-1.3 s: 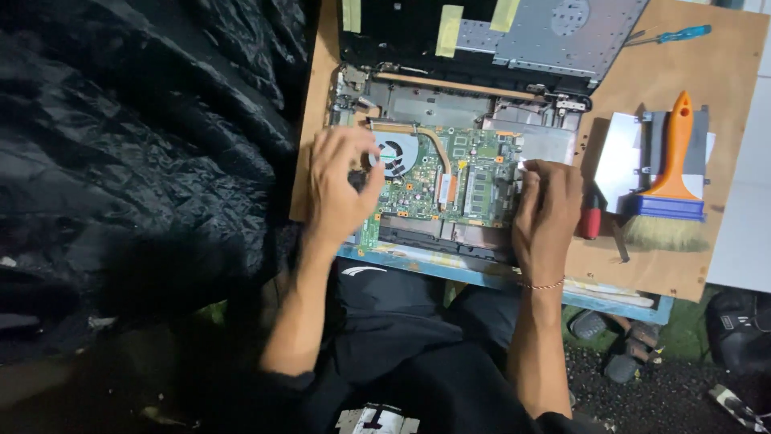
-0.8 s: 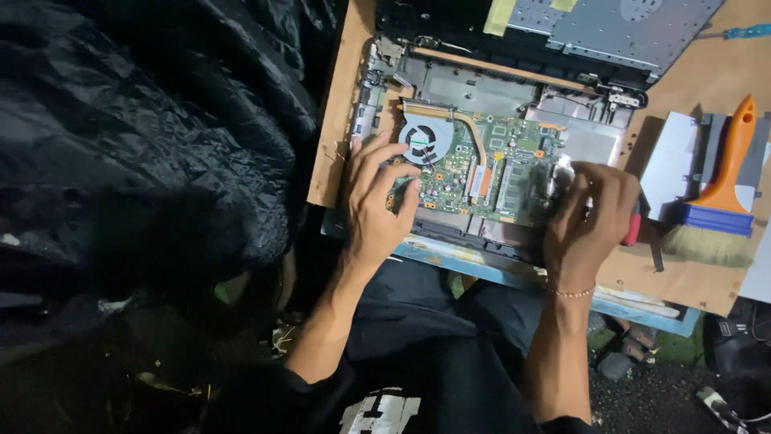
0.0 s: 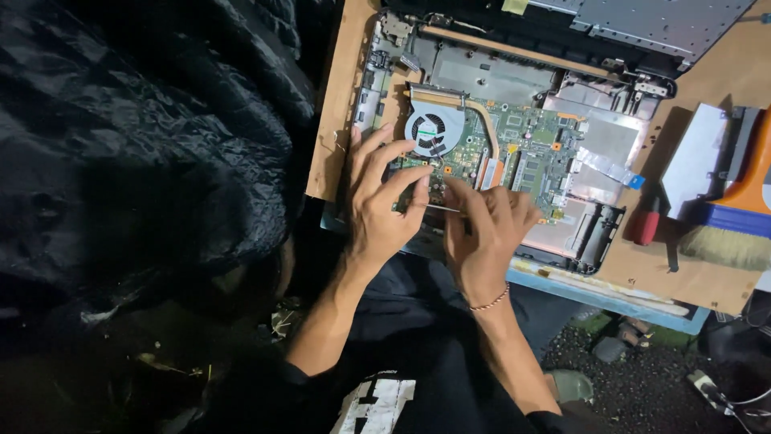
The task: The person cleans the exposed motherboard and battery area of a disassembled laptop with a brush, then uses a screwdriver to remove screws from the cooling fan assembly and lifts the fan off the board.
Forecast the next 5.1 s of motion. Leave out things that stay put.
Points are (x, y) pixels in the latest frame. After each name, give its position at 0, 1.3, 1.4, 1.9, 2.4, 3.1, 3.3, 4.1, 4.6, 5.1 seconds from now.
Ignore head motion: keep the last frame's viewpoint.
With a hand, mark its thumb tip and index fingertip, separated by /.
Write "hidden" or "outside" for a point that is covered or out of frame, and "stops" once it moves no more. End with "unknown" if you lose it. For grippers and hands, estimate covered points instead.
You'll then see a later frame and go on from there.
thin metal screwdriver: (448, 210) (435, 201) (434, 200) (434, 201) (436, 202) (438, 201) (437, 201) (437, 197) (438, 198) (474, 207)
right hand: (456, 190)/(450, 183) (449, 191)/(442, 170) (447, 191)/(441, 170) (448, 192)/(440, 171) (447, 191)/(439, 171) (451, 192)/(441, 170) (449, 193)/(438, 171) (449, 192)/(440, 169) (451, 193)/(436, 173) (490, 187)/(472, 161)

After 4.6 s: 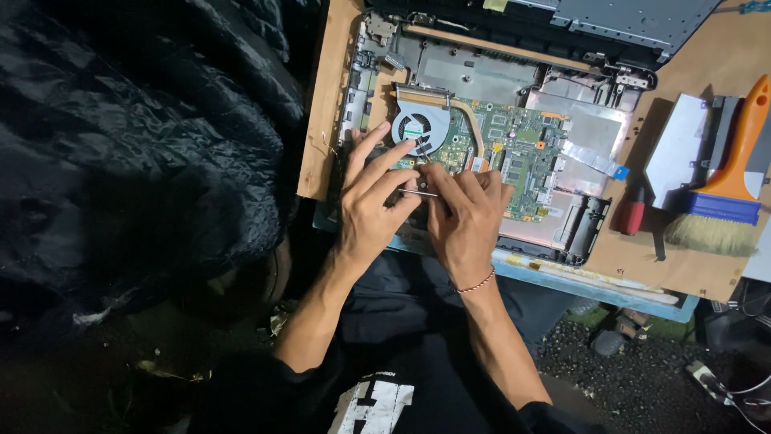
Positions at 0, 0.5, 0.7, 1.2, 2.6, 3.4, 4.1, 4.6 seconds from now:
silver cooling fan with copper heat pipe: (420, 128) (420, 128) (420, 128) (420, 128) (422, 123) (443, 113) (467, 180) (476, 181)
thin metal screwdriver: (426, 194) (462, 201) (466, 201) (469, 203) (536, 235) (535, 231) (513, 214) (522, 216)
left hand: (416, 175)/(418, 176) (423, 172)/(423, 165) (425, 170)/(422, 168) (422, 158)/(422, 160) (446, 139)/(403, 89) (413, 113)/(441, 113) (453, 155)/(470, 167) (487, 167)/(503, 142)
right hand: (439, 189)/(424, 169) (476, 181)/(458, 156) (478, 180)/(461, 159) (477, 181)/(462, 161) (536, 212)/(524, 191) (535, 210)/(525, 182) (513, 195)/(504, 166) (515, 198)/(515, 168)

